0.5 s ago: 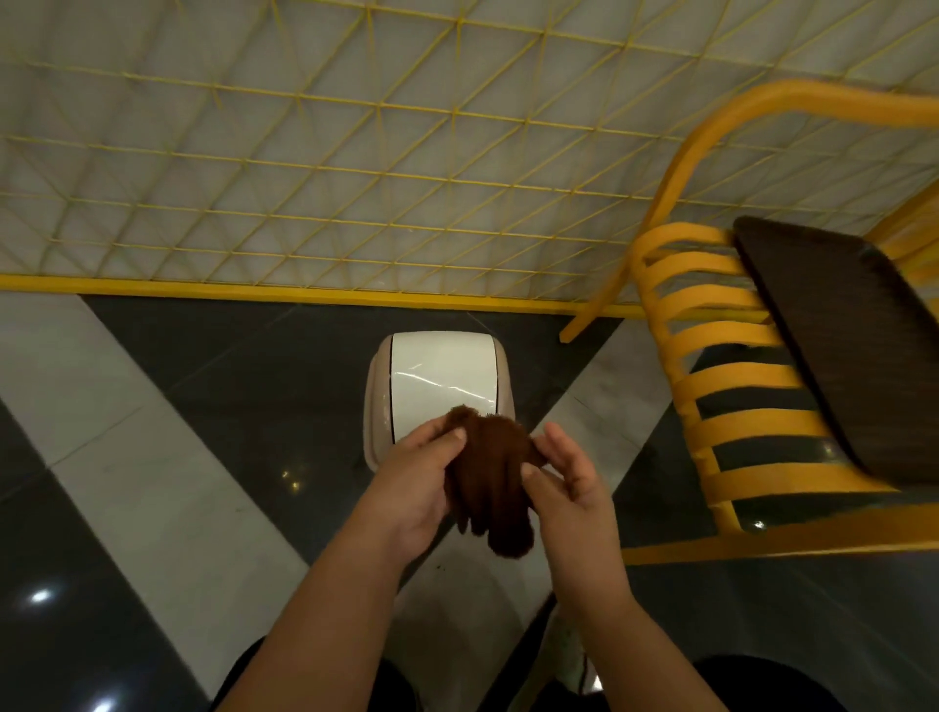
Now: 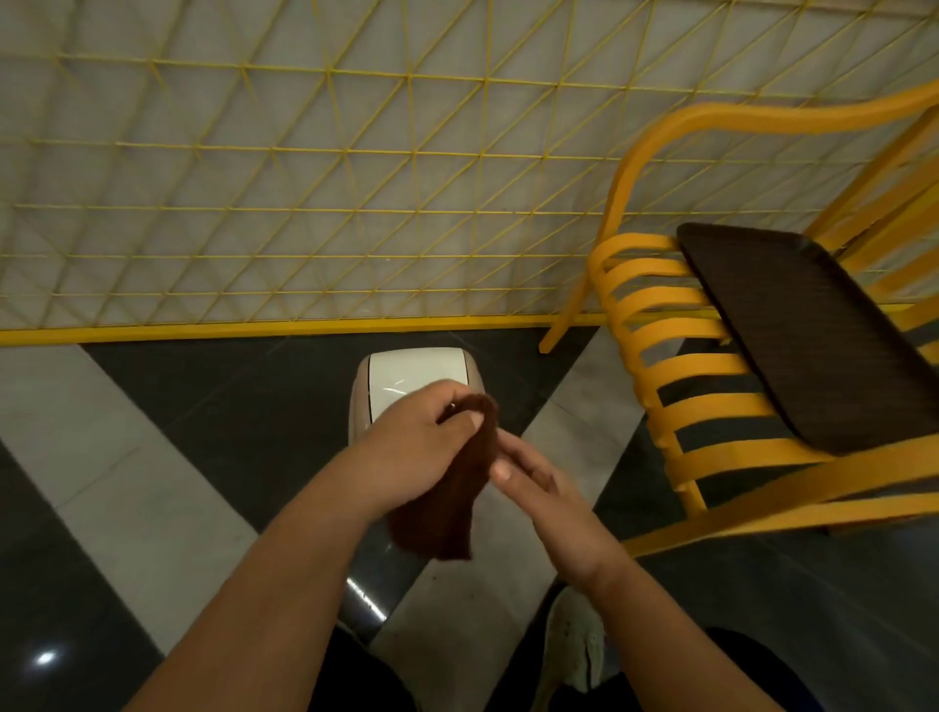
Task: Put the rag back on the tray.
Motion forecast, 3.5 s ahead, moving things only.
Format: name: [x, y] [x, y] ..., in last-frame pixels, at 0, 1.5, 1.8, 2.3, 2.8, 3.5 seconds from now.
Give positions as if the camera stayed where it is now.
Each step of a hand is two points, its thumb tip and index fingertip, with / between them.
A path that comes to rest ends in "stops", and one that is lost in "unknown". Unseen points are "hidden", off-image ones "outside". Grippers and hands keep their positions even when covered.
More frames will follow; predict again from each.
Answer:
brown rag: [448, 492] [558, 362] [556, 347] [687, 295] [801, 329] [787, 338]
left hand: [480, 406]/[495, 401] [550, 372]/[539, 343] [506, 307]/[520, 309] [670, 291]/[674, 272] [799, 327]/[793, 311] [779, 349]/[778, 313]
right hand: [481, 462]/[475, 434] [580, 315]/[565, 307] [595, 334]/[586, 302] [712, 299]/[702, 269] [815, 335]/[805, 309] [788, 351]/[778, 318]

